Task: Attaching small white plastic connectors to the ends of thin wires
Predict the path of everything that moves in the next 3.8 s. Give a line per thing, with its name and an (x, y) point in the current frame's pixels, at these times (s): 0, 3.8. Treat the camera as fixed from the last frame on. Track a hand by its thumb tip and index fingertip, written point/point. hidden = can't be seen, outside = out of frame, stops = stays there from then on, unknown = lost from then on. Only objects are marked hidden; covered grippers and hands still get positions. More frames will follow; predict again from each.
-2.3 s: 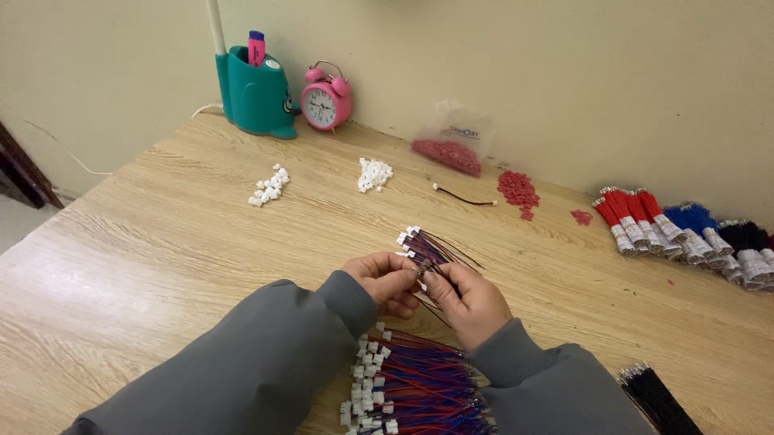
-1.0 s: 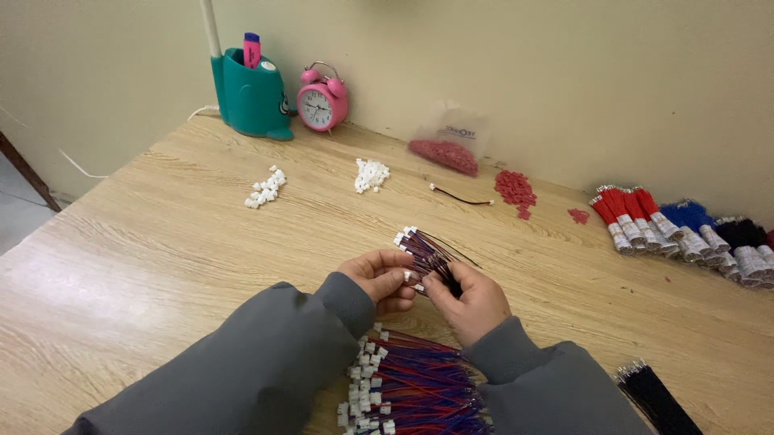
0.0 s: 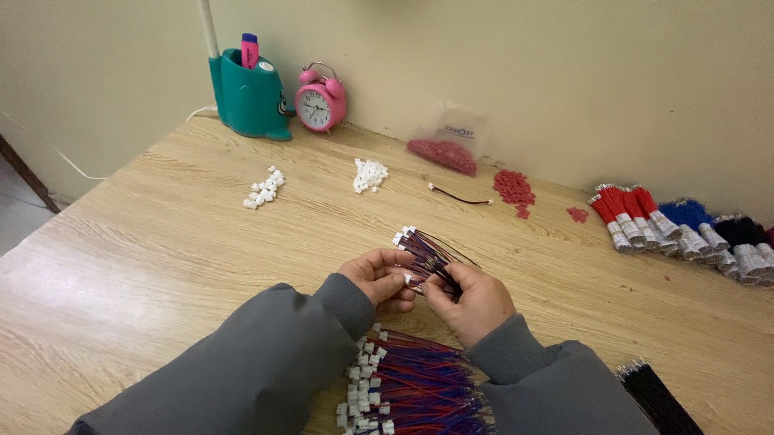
small bunch of black wires: (446, 280) outside
right hand: (427, 287)/(433, 286) outside

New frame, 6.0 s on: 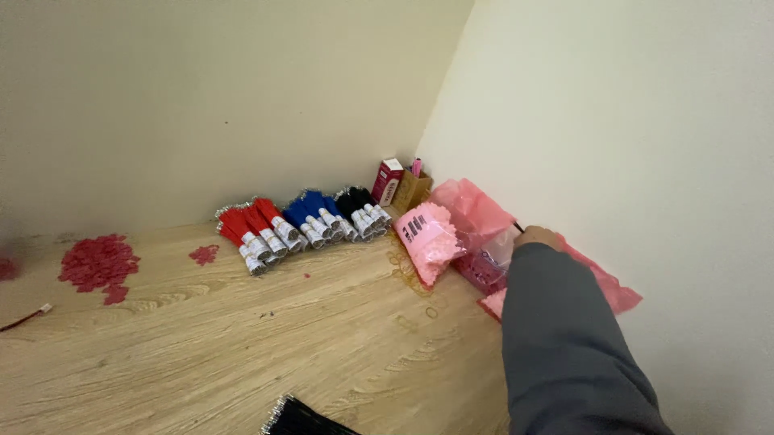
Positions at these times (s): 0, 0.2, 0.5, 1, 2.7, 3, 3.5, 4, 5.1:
small bunch of black wires: (519, 227) (526, 223) (534, 214) (520, 111) hidden hidden outside outside outside
clear YEONHO bag of red parts: (486, 263) (489, 264) (491, 255) (461, 179) hidden hidden hidden hidden hidden
right hand: (522, 244)/(531, 241) (519, 237)/(530, 235) (525, 221)/(532, 224) (503, 121)/(502, 125) unknown

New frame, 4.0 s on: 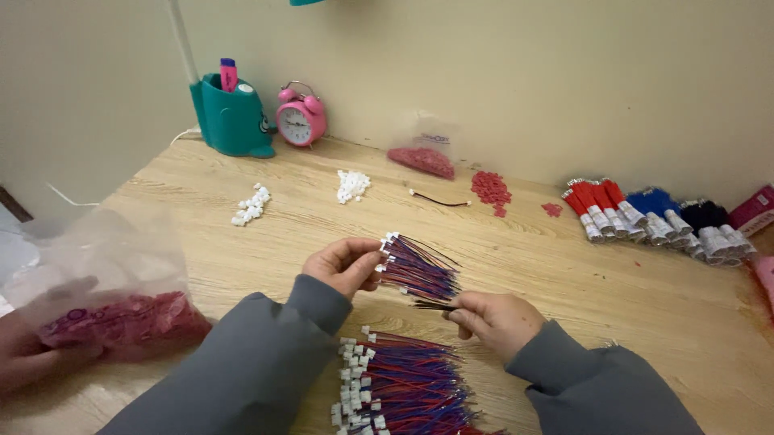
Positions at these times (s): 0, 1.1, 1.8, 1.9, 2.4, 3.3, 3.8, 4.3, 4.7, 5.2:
small bunch of black wires: (438, 307) (422, 277) (446, 275) (446, 276) (436, 281) (428, 278) (546, 215) (536, 220) (537, 218) (549, 211)
white connector with thin wires: (381, 260) (412, 284) (401, 279) (399, 279) (401, 280) (409, 283) hidden hidden hidden hidden
bundle of red, blue and black wires with white connectors: (417, 266) (417, 266) (417, 266) (417, 266) (417, 266) (417, 266) (420, 267) (409, 268) (384, 257) (359, 242)
left hand: (375, 258)/(379, 247) (410, 287)/(410, 281) (398, 282)/(405, 271) (399, 284)/(404, 272) (400, 285)/(404, 274) (404, 285)/(409, 275) (397, 286)/(400, 239) (397, 277)/(406, 253) (369, 255)/(364, 251) (345, 244)/(339, 242)
right hand: (452, 314)/(457, 330) (424, 284)/(424, 285) (425, 279)/(425, 275) (425, 275)/(423, 276) (424, 284)/(423, 287) (422, 284)/(420, 285) (527, 214)/(517, 230) (522, 218)/(510, 229) (522, 219)/(509, 228) (531, 215)/(516, 219)

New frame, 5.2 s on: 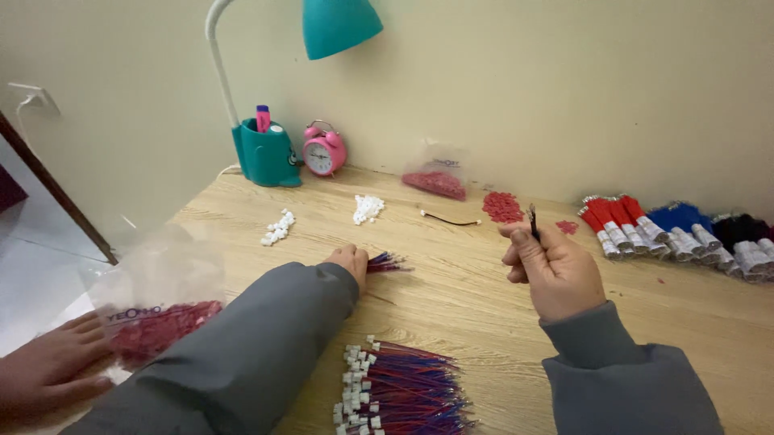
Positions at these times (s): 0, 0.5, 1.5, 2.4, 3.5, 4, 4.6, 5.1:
small bunch of black wires: (535, 226) (531, 227) hidden hidden (444, 289) (441, 292) (454, 296) (454, 296)
bundle of red, blue and black wires with white connectors: (376, 262) (370, 271) (30, 357) (18, 389) (52, 240) hidden hidden hidden
left hand: (364, 265)/(359, 263) (354, 282)/(355, 271) outside/(47, 317) outside (407, 380)/(391, 314) (432, 292)/(437, 288) (386, 338)/(392, 331) (390, 332)/(395, 329)
right hand: (516, 230)/(504, 234) (515, 233)/(503, 234) (530, 239)/(520, 223) (528, 234)/(515, 230) (451, 296)/(444, 294) (443, 299)/(440, 301) (444, 306)/(442, 301) (442, 301)/(444, 304)

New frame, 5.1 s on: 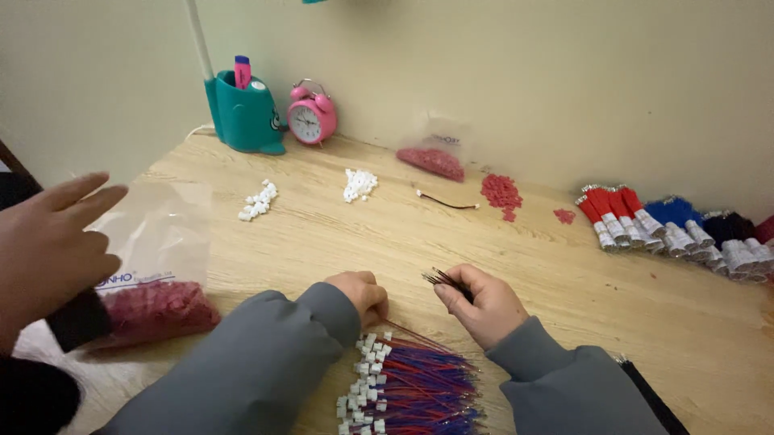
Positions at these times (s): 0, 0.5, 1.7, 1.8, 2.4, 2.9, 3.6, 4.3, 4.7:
small bunch of black wires: (452, 284) (445, 288) (445, 284) (445, 284) (444, 286) (438, 289) (449, 265) (447, 287) (447, 285)
white connector with thin wires: (382, 318) (416, 288) (408, 288) (409, 286) (411, 288) (415, 291) (414, 266) stops
left hand: (377, 316)/(382, 314) (414, 293)/(415, 283) (406, 291)/(409, 270) (406, 290)/(408, 270) (408, 291)/(409, 271) (413, 293)/(415, 274) (396, 336)/(393, 329) (403, 294)/(405, 281) (403, 293)/(407, 281)
right hand: (439, 289)/(441, 292) (431, 296)/(429, 288) (428, 292)/(433, 290) (429, 290)/(433, 288) (427, 291)/(431, 289) (424, 291)/(427, 289) (446, 269)/(440, 269) (428, 291)/(425, 292) (429, 292)/(426, 289)

